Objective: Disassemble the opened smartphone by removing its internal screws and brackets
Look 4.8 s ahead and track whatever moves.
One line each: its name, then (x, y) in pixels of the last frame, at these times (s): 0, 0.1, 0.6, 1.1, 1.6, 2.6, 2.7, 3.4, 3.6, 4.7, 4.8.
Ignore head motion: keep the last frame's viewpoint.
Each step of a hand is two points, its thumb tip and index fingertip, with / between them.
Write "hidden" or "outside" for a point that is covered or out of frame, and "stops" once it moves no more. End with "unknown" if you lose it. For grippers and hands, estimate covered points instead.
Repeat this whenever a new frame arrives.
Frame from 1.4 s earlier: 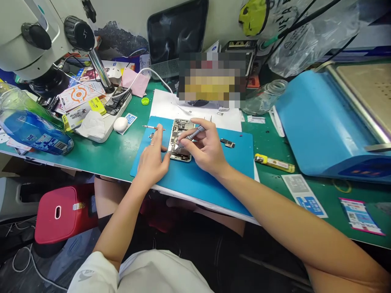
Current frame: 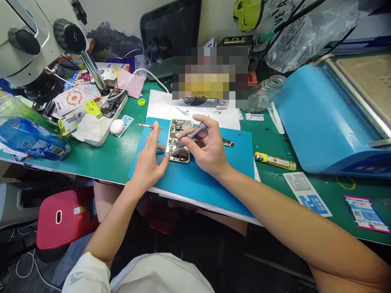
gray precision screwdriver: (191, 136) (196, 132) (208, 122) (202, 124) stops
lit cigarette: (145, 126) (149, 118) (166, 102) (166, 104) stops
left hand: (167, 155)/(158, 120) (169, 152)/(165, 114) (180, 142)/(181, 100) (176, 143)/(182, 103) (176, 141)/(183, 103) (175, 141)/(184, 105) stops
right hand: (181, 139)/(189, 119) (186, 135)/(197, 115) (198, 123)/(215, 104) (192, 127)/(209, 106) (190, 126)/(207, 107) stops

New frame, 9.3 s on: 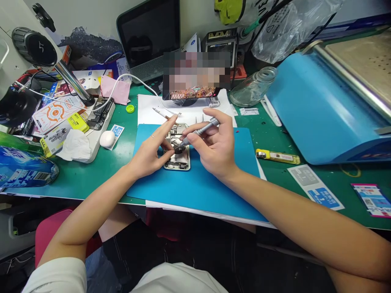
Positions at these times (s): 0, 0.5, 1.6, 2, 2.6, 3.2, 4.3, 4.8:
gray precision screwdriver: (199, 133) (199, 133) (200, 132) (200, 132) (200, 133) (191, 145) (184, 151) (177, 161)
lit cigarette: (161, 112) (161, 112) (162, 113) (162, 113) (163, 113) (152, 114) (155, 119) (155, 119)
left hand: (172, 152)/(178, 116) (172, 152)/(179, 116) (173, 152)/(179, 117) (174, 152)/(180, 118) (176, 153)/(180, 117) (176, 158)/(171, 114) (174, 162)/(171, 119) (174, 161)/(171, 121)
right hand: (187, 138)/(200, 113) (186, 138)/(200, 113) (187, 138)/(202, 113) (187, 139)/(203, 113) (189, 139)/(202, 113) (178, 156)/(188, 128) (173, 161)/(174, 139) (173, 168)/(167, 153)

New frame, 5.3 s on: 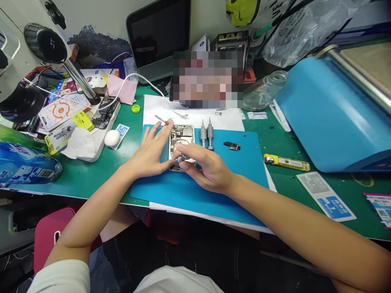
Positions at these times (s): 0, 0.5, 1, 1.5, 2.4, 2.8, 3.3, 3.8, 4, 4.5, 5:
right hand: (181, 164)/(175, 147) (183, 163)/(176, 148) (181, 165)/(174, 151) (184, 162)/(177, 148) (183, 162)/(172, 150) (180, 163)/(172, 151) (180, 164)/(173, 150) (177, 167)/(168, 154) (178, 168)/(171, 152) (178, 165)/(170, 151) (179, 164)/(175, 146)

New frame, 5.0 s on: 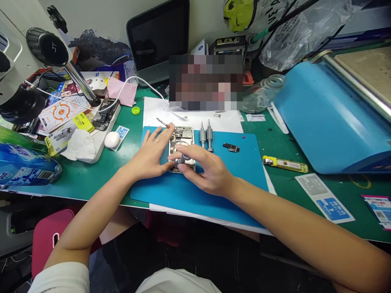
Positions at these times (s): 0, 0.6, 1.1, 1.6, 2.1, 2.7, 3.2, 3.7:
gray precision screwdriver: (180, 160) (180, 161) (192, 154) (201, 152) (198, 155) (201, 157) stops
lit cigarette: (162, 122) (162, 123) (161, 120) (103, 177) (78, 238) hidden hidden hidden
left hand: (174, 162)/(177, 125) (179, 159)/(177, 125) (175, 156)/(176, 124) (109, 189)/(107, 176) (87, 248)/(83, 242) (100, 231)/(101, 230) (100, 237)/(102, 233) (95, 240)/(96, 235)
right hand: (178, 166)/(174, 148) (176, 167)/(171, 150) (183, 161)/(194, 142) (187, 158)/(195, 140) (186, 161)/(193, 143) (188, 163)/(194, 147) stops

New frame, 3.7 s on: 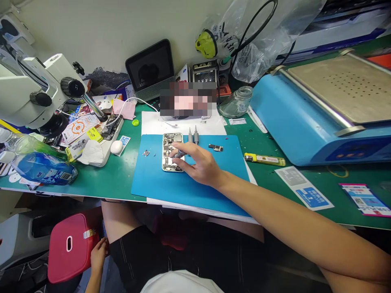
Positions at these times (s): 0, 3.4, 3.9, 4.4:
gray precision screwdriver: (179, 155) (182, 146) stops
right hand: (173, 160)/(171, 145) (176, 153)/(174, 138) (176, 153)/(174, 138) (178, 152)/(177, 135)

